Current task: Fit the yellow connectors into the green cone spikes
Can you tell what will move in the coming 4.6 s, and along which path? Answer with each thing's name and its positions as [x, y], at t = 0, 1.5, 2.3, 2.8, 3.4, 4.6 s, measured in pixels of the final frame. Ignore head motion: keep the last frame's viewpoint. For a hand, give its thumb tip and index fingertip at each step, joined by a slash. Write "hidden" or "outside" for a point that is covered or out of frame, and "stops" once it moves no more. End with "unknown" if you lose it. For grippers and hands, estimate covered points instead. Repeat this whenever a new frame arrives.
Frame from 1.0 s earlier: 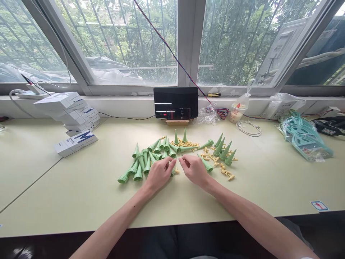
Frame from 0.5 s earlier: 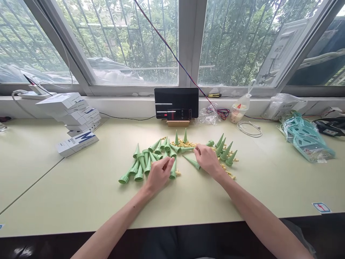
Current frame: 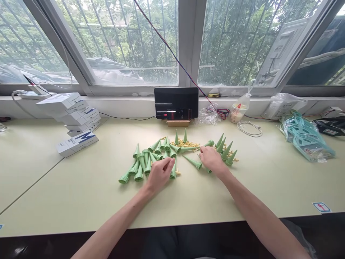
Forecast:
small yellow connector: hidden hidden hidden [193, 153] [193, 150] [175, 161]
right hand: [202, 154]/[201, 155] [198, 156]/[197, 159] [196, 154]/[195, 157] [195, 155]/[193, 155] [195, 151]/[194, 153] [178, 165]/[176, 166]

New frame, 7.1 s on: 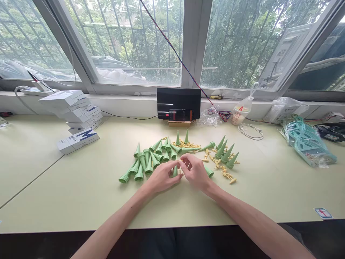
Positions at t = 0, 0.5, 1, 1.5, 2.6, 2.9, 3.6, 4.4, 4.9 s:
green cone spike with yellow side fitting: [175, 170] [171, 165] stops
left hand: [180, 174]/[181, 171] [177, 166]/[178, 163] [175, 162]/[176, 161] [175, 161]/[175, 160] [176, 162]/[176, 161] stops

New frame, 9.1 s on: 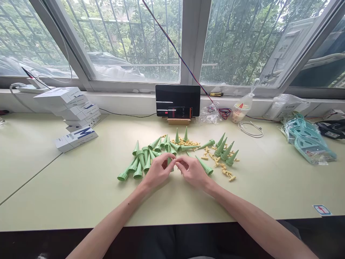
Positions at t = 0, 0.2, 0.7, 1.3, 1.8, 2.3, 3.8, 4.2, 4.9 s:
right hand: [177, 163]/[174, 166] [177, 163]/[174, 164] [177, 162]/[175, 166] [177, 162]/[175, 167] [176, 164]/[174, 165] [176, 163]/[179, 172] [175, 167]/[175, 171] [174, 166]/[182, 174] [174, 166]/[175, 172]

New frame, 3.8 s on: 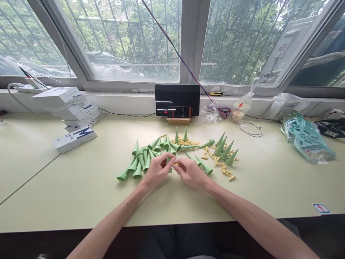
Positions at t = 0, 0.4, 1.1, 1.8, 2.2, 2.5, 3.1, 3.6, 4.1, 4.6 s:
right hand: [175, 166]/[174, 171] [174, 166]/[182, 174] [174, 166]/[175, 171] [175, 166]/[178, 173] [174, 166]/[174, 171] [174, 166]/[181, 174] [174, 167]/[172, 168] stops

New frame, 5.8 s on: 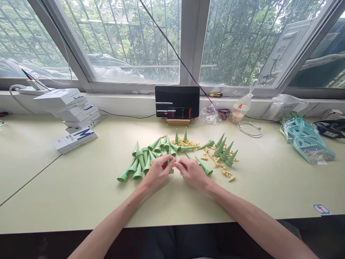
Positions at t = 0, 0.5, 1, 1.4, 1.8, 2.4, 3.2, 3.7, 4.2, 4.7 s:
left hand: [175, 160]/[175, 166] [175, 160]/[176, 163] [176, 161]/[175, 162] [176, 161]/[175, 162] [175, 161]/[175, 161] [175, 161]/[175, 161] [173, 157]/[172, 151] [173, 157]/[174, 153] stops
right hand: [176, 163]/[180, 172] [176, 165]/[174, 166] [176, 165]/[174, 169] [176, 164]/[177, 173] [176, 167]/[174, 168] [176, 166]/[179, 172] [174, 168]/[173, 168] [173, 171]/[176, 174] [174, 171]/[180, 177] [174, 170]/[180, 178]

